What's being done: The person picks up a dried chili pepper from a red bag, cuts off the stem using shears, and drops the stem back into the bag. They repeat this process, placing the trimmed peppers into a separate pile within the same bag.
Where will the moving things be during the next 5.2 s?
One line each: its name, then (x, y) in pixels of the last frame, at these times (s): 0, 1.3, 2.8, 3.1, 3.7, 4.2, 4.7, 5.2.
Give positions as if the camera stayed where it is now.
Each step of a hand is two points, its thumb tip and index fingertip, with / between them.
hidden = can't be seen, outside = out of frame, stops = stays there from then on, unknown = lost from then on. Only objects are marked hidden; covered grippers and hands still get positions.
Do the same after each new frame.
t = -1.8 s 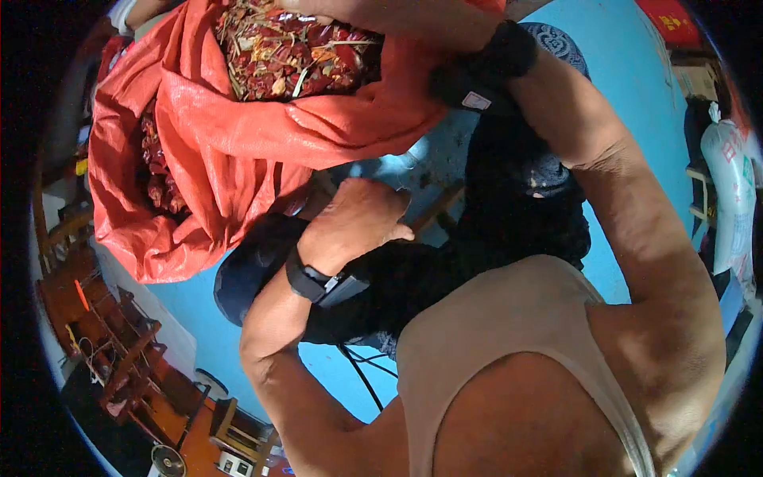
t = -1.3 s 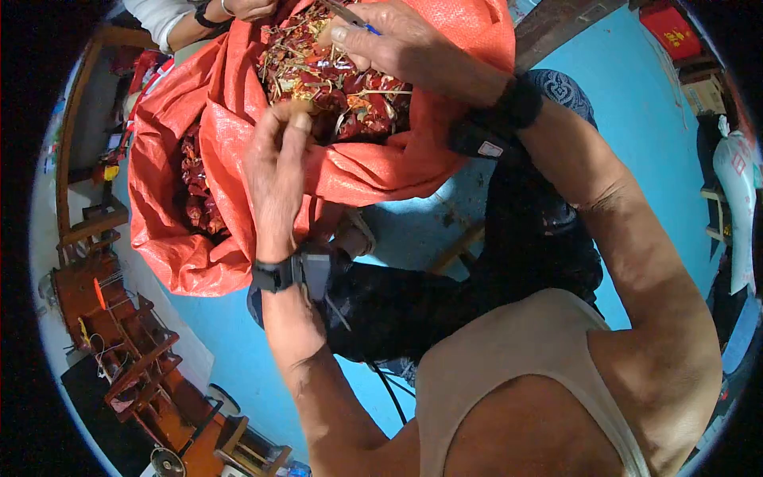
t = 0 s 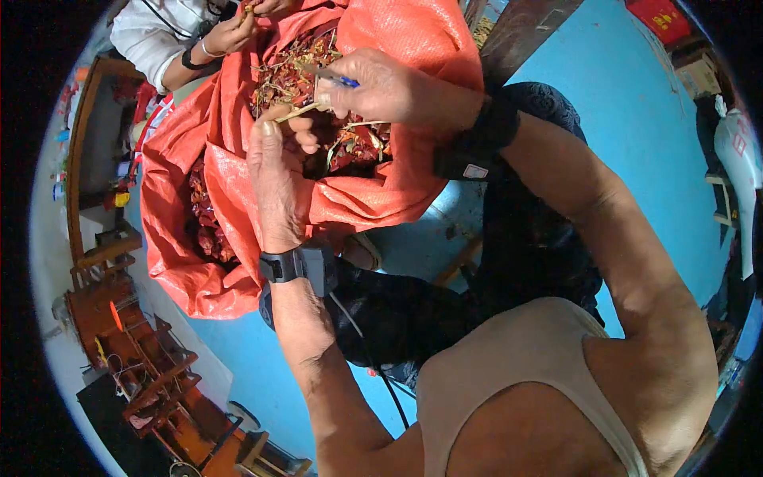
blue-handled shears: (333, 76) (672, 58) (353, 38) (360, 27) (344, 42) (328, 99) (334, 68) (346, 69)
long dried red chili: hidden hidden hidden hidden (318, 123) (323, 129) (327, 134) (326, 145)
long greenish chili stem: hidden hidden hidden hidden hidden hidden (323, 90) (323, 110)
left hand: (269, 121)/(287, 111) (326, 111)/(325, 107) (336, 142)/(330, 130) (347, 111)/(340, 98) (272, 101)/(282, 98) (307, 102)/(312, 104) (323, 114)/(335, 105) (315, 112)/(336, 107)
right hand: (324, 104)/(334, 109) (633, 31)/(615, 26) (328, 48)/(332, 66) (333, 38)/(341, 58) (317, 62)/(325, 73) (316, 134)/(321, 119) (305, 95)/(320, 107) (313, 90)/(334, 109)

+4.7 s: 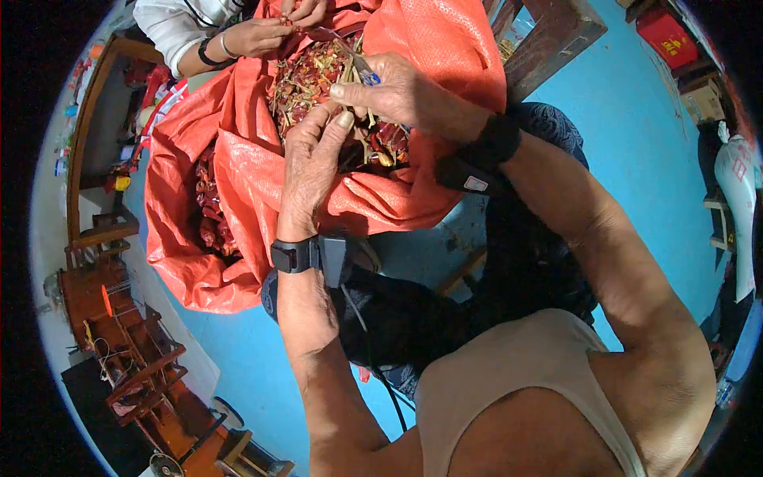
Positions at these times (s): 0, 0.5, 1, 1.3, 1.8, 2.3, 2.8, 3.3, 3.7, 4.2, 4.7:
blue-handled shears: (364, 69) (376, 71) (408, 50) (402, 56) (496, 82) (596, 101) (546, 89) (407, 84) (353, 59) (354, 80) (360, 87)
long dried red chili: (349, 134) (348, 145) (298, 136) hidden hidden hidden hidden hidden hidden hidden hidden
long greenish chili stem: (349, 89) (349, 109) (373, 56) (362, 71) hidden hidden hidden hidden hidden hidden hidden
dark red dried chili: hidden hidden hidden hidden hidden hidden (317, 91) (303, 93) (322, 93) (331, 111) (317, 104)
left hand: (347, 113)/(358, 106) (340, 110)/(360, 108) (268, 116)/(297, 107) (195, 159)/(191, 150) (324, 126)/(316, 121) (356, 127)/(339, 123) (320, 102)/(314, 92) (311, 110)/(300, 92) (313, 106)/(315, 87) (315, 112)/(318, 99) (327, 119)/(310, 100)
right hand: (333, 92)/(345, 106) (342, 88)/(359, 109) (371, 37)/(392, 56) (358, 48)/(376, 69) (454, 93)/(457, 107) (592, 71)/(586, 75) (576, 42)/(567, 40) (378, 103)/(377, 89) (333, 85)/(334, 87) (341, 99)/(331, 96) (330, 103)/(337, 96)

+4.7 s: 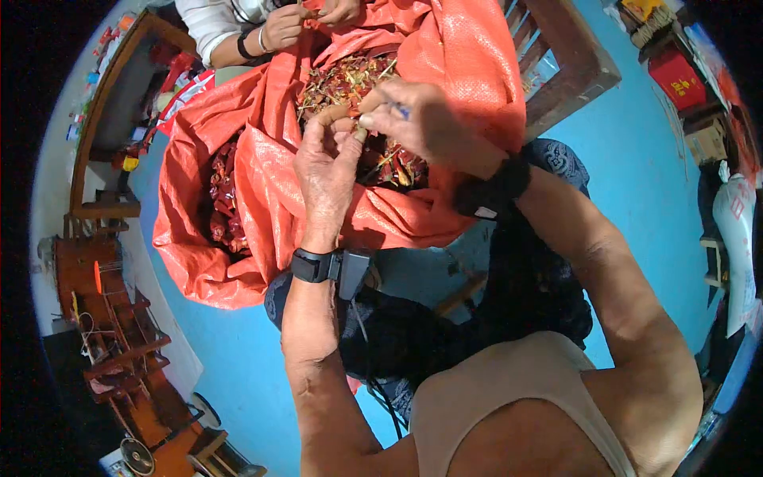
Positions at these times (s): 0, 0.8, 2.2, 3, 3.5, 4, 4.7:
blue-handled shears: (398, 107) (395, 99) (407, 98) (413, 93) (404, 89) (382, 107) (388, 111)
dark red dried chili: (354, 117) (362, 125) (386, 136) hidden hidden hidden hidden
thin chili stem: hidden hidden (374, 104) (382, 87) hidden hidden hidden
dried red chili: hidden hidden hidden hidden (331, 119) (358, 136) (359, 130)
left hand: (360, 132)/(347, 111) (371, 127)/(373, 121) (378, 122)/(380, 132) (292, 126)/(283, 122) (332, 123)/(335, 125) (358, 128)/(364, 130) (354, 130)/(358, 119)
right hand: (368, 118)/(375, 112) (371, 114)/(383, 116) (378, 102)/(391, 111) (385, 81)/(384, 105) (376, 99)/(375, 111) (360, 123)/(362, 135) (363, 130)/(374, 137)

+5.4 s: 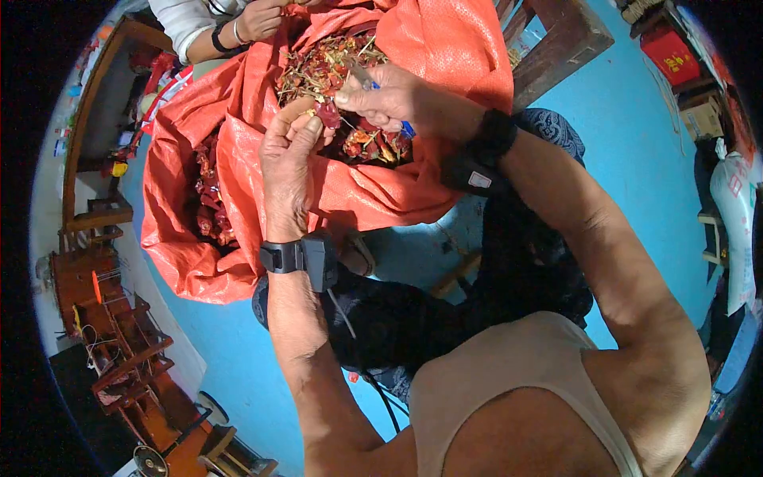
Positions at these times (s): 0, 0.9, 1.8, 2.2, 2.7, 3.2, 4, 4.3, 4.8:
blue-handled shears: (370, 82) (378, 63) (354, 92) (399, 63) (407, 73) (603, 70) (568, 7) (620, 36) (414, 27)
dried red chili: (327, 114) (279, 111) (315, 114) hidden hidden hidden hidden hidden hidden
small glossy red chili: hidden hidden hidden hidden hidden hidden hidden (342, 97) (234, 122)
left hand: (313, 119)/(311, 103) (285, 112)/(291, 110) (308, 116)/(312, 117) (227, 135)/(222, 127) (357, 131)/(367, 120) (368, 115)/(360, 110) (364, 113)/(352, 110) (343, 97)/(342, 79) (215, 125)/(228, 112)
right hand: (338, 101)/(351, 113) (341, 85)/(349, 98) (326, 112)/(344, 121) (360, 58)/(370, 72) (382, 73)/(394, 98) (605, 40)/(600, 48) (559, 1)/(548, 7) (606, 20)/(593, 20) (360, 36)/(369, 47)

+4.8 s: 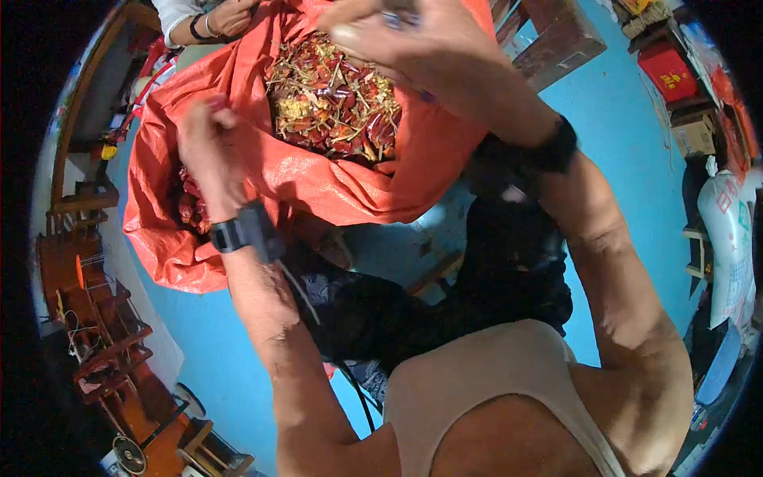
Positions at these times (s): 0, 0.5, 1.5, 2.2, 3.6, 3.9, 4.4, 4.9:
blue-handled shears: (399, 20) (376, 39) (340, 89) (354, 67) (321, 103) (324, 103) (324, 114) (319, 110)
red chili with exposed seeds: hidden hidden (310, 112) (298, 113) (280, 107) (284, 108) (287, 120) (277, 114)
left hand: (201, 112)/(214, 99) (349, 151)/(373, 140) (323, 119)/(313, 126) (303, 117)/(300, 102) (288, 111)/(285, 101) (290, 113)/(290, 105) (298, 125)/(301, 111) (286, 115)/(283, 99)
right hand: (344, 27)/(353, 39) (344, 39)/(360, 60) (325, 103)/(334, 100) (328, 83)/(341, 88) (321, 118)/(334, 97) (322, 116)/(335, 98) (325, 126)/(336, 111) (313, 120)/(333, 113)

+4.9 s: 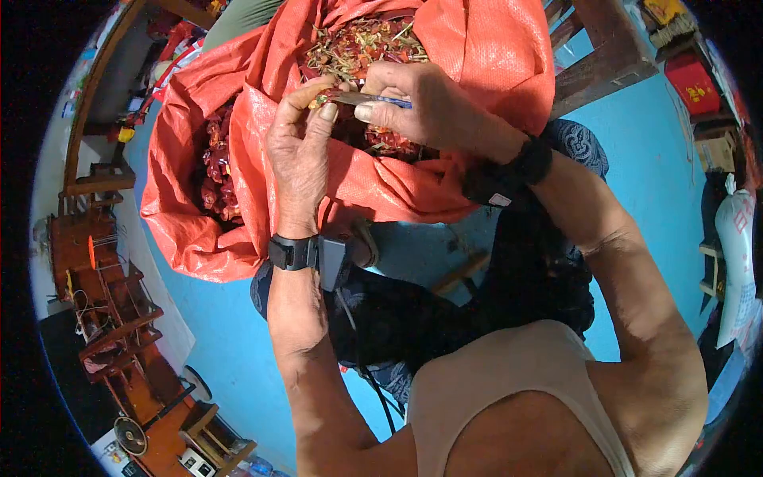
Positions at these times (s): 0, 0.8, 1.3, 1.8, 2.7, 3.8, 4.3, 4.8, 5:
blue-handled shears: (370, 100) (373, 103) (367, 103) (369, 103) (368, 104) (379, 114) (373, 115) stops
red chili with exposed seeds: (322, 100) (336, 105) (328, 103) (332, 107) (324, 106) (346, 125) (323, 116) stops
left hand: (332, 102)/(329, 85) (343, 105)/(336, 94) (337, 103)/(325, 89) (339, 106)/(329, 98) (335, 109)/(322, 101) (343, 127)/(351, 115) (326, 119)/(329, 104) (335, 119)/(334, 107) (335, 121)/(335, 108)
right hand: (363, 110)/(384, 104) (360, 115)/(381, 103) (359, 121)/(377, 103) (365, 114)/(381, 95) (361, 124)/(378, 101) (377, 132)/(387, 109) (374, 136)/(377, 108) stops

